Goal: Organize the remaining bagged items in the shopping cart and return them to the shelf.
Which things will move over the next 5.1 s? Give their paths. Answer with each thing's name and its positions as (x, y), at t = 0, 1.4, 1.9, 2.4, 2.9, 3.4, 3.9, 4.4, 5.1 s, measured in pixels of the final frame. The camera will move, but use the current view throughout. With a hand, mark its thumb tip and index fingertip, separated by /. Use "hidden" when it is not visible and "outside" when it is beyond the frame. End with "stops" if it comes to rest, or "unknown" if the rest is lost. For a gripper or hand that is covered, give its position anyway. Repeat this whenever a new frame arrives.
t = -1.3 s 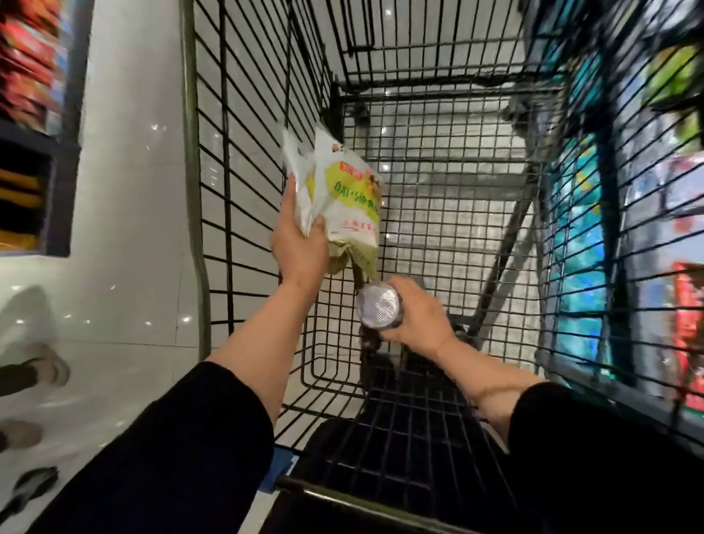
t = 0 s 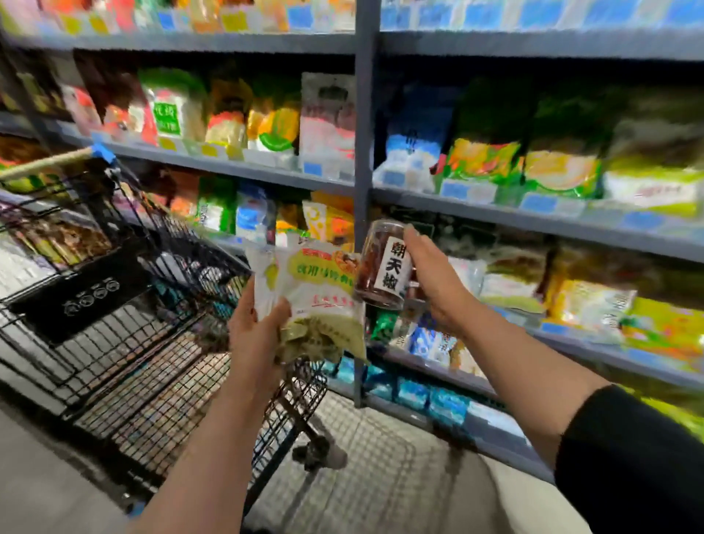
clear jar of dried chilies: (386, 264) outside outside outside outside outside hidden hidden hidden
white and green potato starch bag: (319, 303) (605, 161) (588, 140) (582, 137) (582, 144) (554, 214) (529, 332) (537, 328) (519, 275)
white and green potato starch bag: (265, 284) (550, 130) (528, 111) (519, 111) (519, 120) (498, 192) (482, 305) (467, 322) (464, 308)
left hand: (289, 304)/(268, 274) (560, 153)/(560, 127) (540, 131)/(541, 103) (533, 131)/(528, 103) (535, 140)/(529, 111) (515, 212)/(502, 187) (488, 313)/(491, 313) (451, 315)/(461, 310) (449, 301)/(447, 294)
right hand: (403, 230)/(391, 248) outside outside outside outside (574, 193)/(577, 200) (546, 333)/(560, 328) (552, 316)/(552, 322) (518, 278)/(542, 270)

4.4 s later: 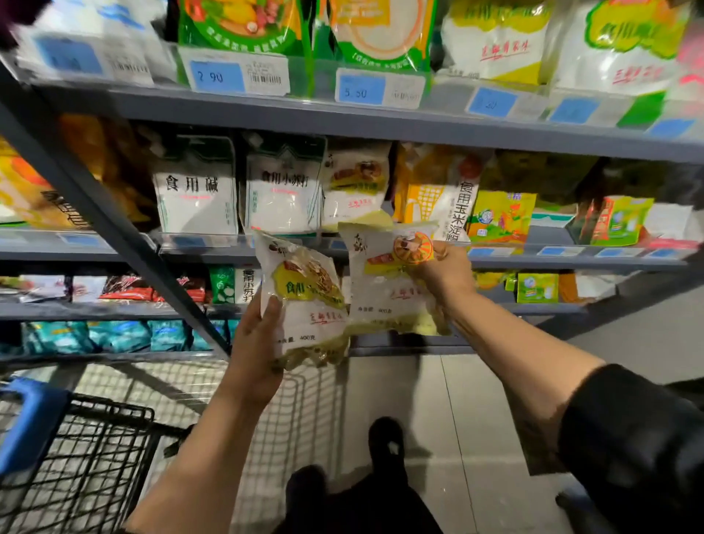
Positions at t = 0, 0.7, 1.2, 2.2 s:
white and green potato starch bag: (391, 276) (363, 196) (365, 187) hidden
white and green potato starch bag: (303, 301) (298, 273) (352, 271) (364, 198)
left hand: (277, 299)/(292, 282) (273, 275)/(273, 255) (335, 284)/(329, 267) (341, 231)/(342, 200)
right hand: (405, 255)/(406, 263) (362, 202)/(388, 184) (369, 251)/(372, 237) (374, 220)/(374, 195)

